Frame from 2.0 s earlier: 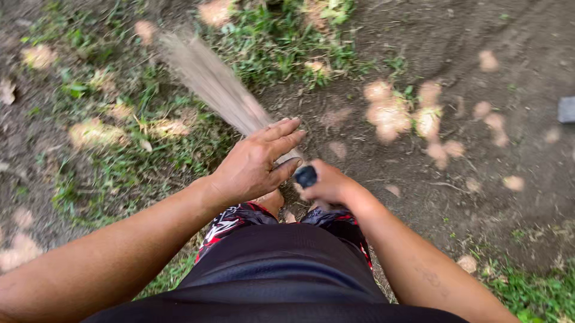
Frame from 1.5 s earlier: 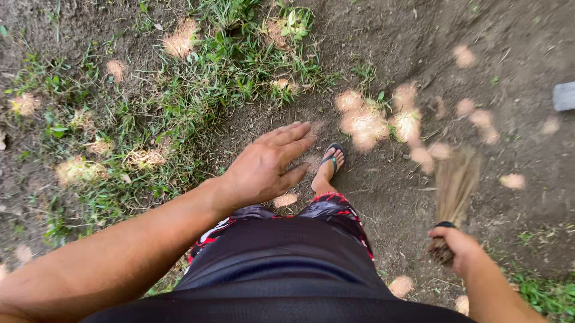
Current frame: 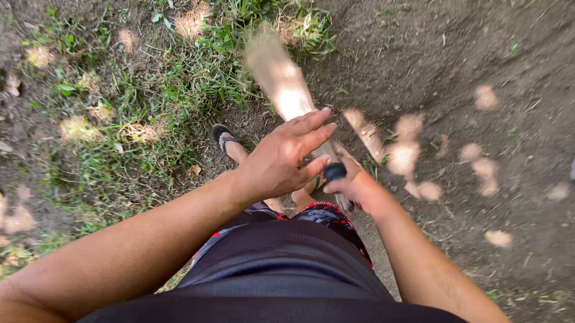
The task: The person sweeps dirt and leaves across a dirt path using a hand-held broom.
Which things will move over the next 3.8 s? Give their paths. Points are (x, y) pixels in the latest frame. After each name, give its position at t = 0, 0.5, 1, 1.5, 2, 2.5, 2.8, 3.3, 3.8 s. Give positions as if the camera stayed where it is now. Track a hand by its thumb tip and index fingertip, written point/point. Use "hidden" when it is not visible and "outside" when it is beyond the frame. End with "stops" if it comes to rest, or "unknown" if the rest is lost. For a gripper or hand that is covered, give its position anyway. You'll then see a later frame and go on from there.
stick broom with black band: (295, 106) (362, 158) (326, 129) (128, 74) (221, 111) (74, 58) (221, 58) (160, 1) (287, 33)
left hand: (326, 162)/(334, 126) (234, 150)/(238, 116) (216, 138)/(214, 104) (79, 92)/(71, 62) (54, 77)/(46, 47) (56, 72)/(46, 39) (81, 64)/(70, 32) (116, 6)/outside outside
right hand: (328, 190)/(333, 165) (353, 190)/(359, 190) (321, 183)/(333, 173) (150, 114)/(155, 111) (214, 138)/(224, 146) (124, 114)/(131, 103) (205, 94)/(209, 100) (213, 69)/(214, 52) (290, 57)/(294, 58)

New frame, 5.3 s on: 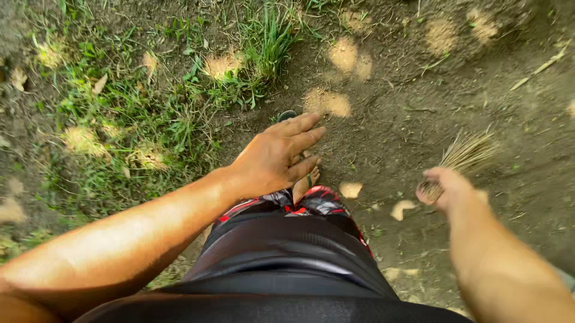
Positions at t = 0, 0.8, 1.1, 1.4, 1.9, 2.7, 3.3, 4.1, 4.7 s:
stick broom with black band: (458, 160) (491, 232) (509, 118) (531, 59) (414, 23) outside (323, 27) (230, 69) outside
left hand: (314, 164)/(323, 129) (468, 103)/(493, 64) (566, 87)/outside outside (547, 51)/outside (317, 16)/outside (216, 16)/outside (171, 54)/(150, 19) (127, 19)/outside
right hand: (423, 172)/(428, 175) (476, 217)/(472, 224) (479, 156)/(479, 156) (537, 156)/(536, 127) (448, 94)/(438, 86) (317, 38)/(322, 40) (312, 66)/(315, 67) (221, 83)/(223, 93) (232, 33)/(240, 34)

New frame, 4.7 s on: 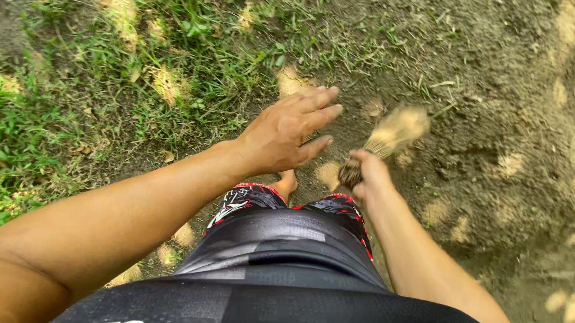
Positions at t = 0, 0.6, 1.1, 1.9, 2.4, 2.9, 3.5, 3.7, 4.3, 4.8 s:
stick broom with black band: (382, 141) (450, 123) (437, 55) (507, 91) (559, 84) outside outside outside outside outside
left hand: (327, 141)/(338, 109) (385, 135)/(402, 103) (478, 86)/(501, 48) outside outside outside outside outside outside outside
right hand: (352, 148)/(353, 148) (403, 183)/(405, 173) (414, 104)/(410, 103) (497, 151)/(489, 148) (511, 108)/(508, 113) outside outside outside outside outside

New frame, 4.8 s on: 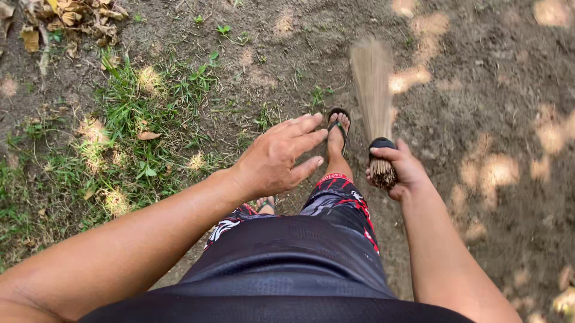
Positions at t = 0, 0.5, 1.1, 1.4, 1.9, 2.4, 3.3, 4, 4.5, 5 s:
stick broom with black band: (377, 112) (370, 28) (371, 38) (371, 33) (427, 42) outside outside (278, 7) (339, 160) (216, 57)
left hand: (317, 163)/(322, 133) (394, 44)/(384, 13) (418, 70)/(387, 45) (464, 62)/(421, 44) (468, 20)/(431, 27) outside outside (445, 72)/(415, 91) (363, 76)/(343, 96) (312, 65)/(294, 88)
right hand: (373, 152)/(387, 139) (373, 41)/(375, 46) (401, 52)/(395, 47) (409, 32)/(401, 49) (416, 56)/(422, 63) outside outside (282, 10)/(282, 13) (319, 112)/(324, 114) (228, 53)/(225, 57)

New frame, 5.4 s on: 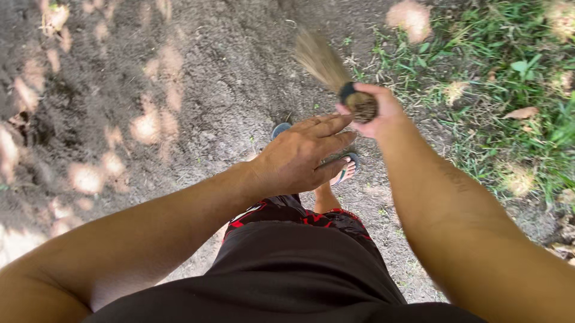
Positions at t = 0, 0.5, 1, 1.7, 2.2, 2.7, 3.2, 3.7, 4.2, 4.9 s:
stick broom with black band: (334, 76) (508, 193) (366, 35) outside outside outside outside outside outside outside
left hand: (342, 168)/(353, 136) (393, 159)/(409, 126) (456, 108)/(496, 58) outside outside outside outside outside outside outside
right hand: (359, 86)/(350, 89) (502, 188)/(497, 186) (389, 62)/(375, 66) (458, 16)/(449, 14) (562, 68)/(555, 73) outside outside outside outside outside

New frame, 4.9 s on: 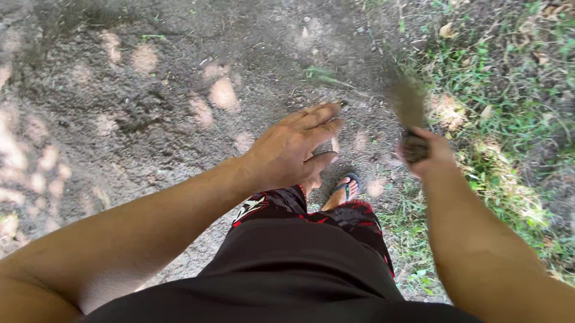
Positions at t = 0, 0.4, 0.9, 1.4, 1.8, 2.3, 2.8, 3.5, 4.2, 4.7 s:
stick broom with black band: (411, 118) (488, 121) (535, 126) (533, 70) outside outside outside outside outside outside
left hand: (331, 158)/(340, 124) (403, 152)/(415, 118) (540, 156)/(560, 120) outside outside outside outside outside outside outside
right hand: (413, 122)/(413, 128) (467, 140)/(475, 136) (553, 147)/(541, 146) (535, 87)/(512, 90) outside outside outside outside outside outside

